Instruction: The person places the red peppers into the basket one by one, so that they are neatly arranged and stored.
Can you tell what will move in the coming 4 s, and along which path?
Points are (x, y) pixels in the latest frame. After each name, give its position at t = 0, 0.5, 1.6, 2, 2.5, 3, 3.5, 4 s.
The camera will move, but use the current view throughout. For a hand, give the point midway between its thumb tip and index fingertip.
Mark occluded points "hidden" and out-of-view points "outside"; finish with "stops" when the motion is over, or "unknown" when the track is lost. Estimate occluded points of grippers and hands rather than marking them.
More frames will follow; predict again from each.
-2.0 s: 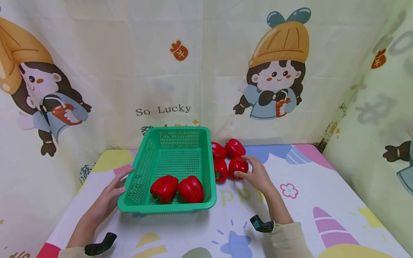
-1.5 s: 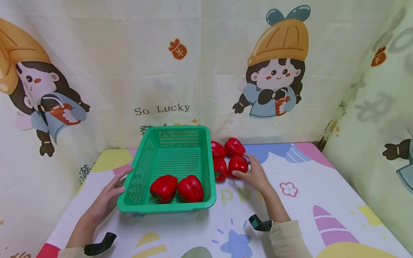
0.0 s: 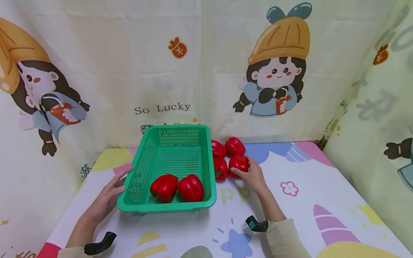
red bell pepper: (239, 166) (239, 164) (239, 161) (238, 160) (238, 159) (238, 157) stops
right hand: (239, 164) (240, 163) (240, 159) (239, 158) (239, 158) (239, 156) stops

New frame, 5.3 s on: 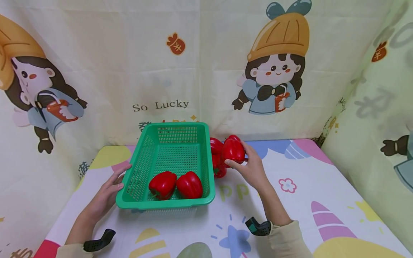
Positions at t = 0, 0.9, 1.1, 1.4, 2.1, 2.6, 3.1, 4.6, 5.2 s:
red bell pepper: (233, 151) (231, 152) (231, 152) (228, 153) (218, 151) (214, 150) (213, 150) (207, 152) (203, 154)
right hand: (233, 152) (231, 152) (231, 152) (228, 152) (218, 149) (214, 148) (212, 148) (206, 150) (202, 152)

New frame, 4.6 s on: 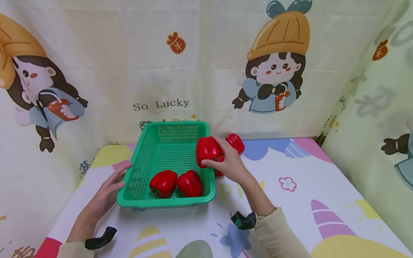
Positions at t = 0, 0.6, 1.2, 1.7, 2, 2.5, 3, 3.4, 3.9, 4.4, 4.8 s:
red bell pepper: (208, 151) (204, 153) (201, 153) (201, 154) (200, 154) (197, 154) (196, 153) stops
right hand: (206, 149) (202, 151) (199, 152) (199, 152) (198, 152) (195, 152) (194, 152) (194, 152) (193, 152) (192, 154) (190, 154)

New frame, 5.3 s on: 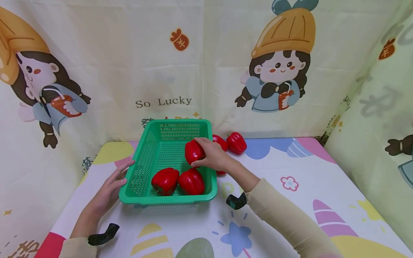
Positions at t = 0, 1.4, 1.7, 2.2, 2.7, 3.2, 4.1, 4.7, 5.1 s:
right hand: (191, 152) (189, 160) (189, 159) (191, 153) (192, 152) (196, 153) (201, 153) (207, 152) (212, 152)

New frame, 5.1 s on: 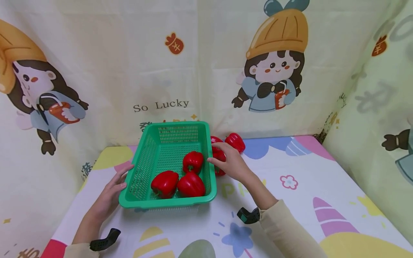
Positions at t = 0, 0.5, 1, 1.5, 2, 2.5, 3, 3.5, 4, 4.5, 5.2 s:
right hand: (210, 154) (215, 156) (217, 159) stops

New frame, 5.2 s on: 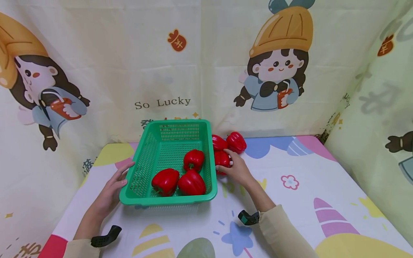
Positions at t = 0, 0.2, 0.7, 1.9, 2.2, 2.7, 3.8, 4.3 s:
red bell pepper: (221, 162) (222, 162) (222, 161) (225, 159) (226, 159) (226, 157) (226, 154) (227, 154)
right hand: (220, 159) (221, 159) (222, 158) (226, 157) (227, 156) (226, 155) (225, 153) (227, 152)

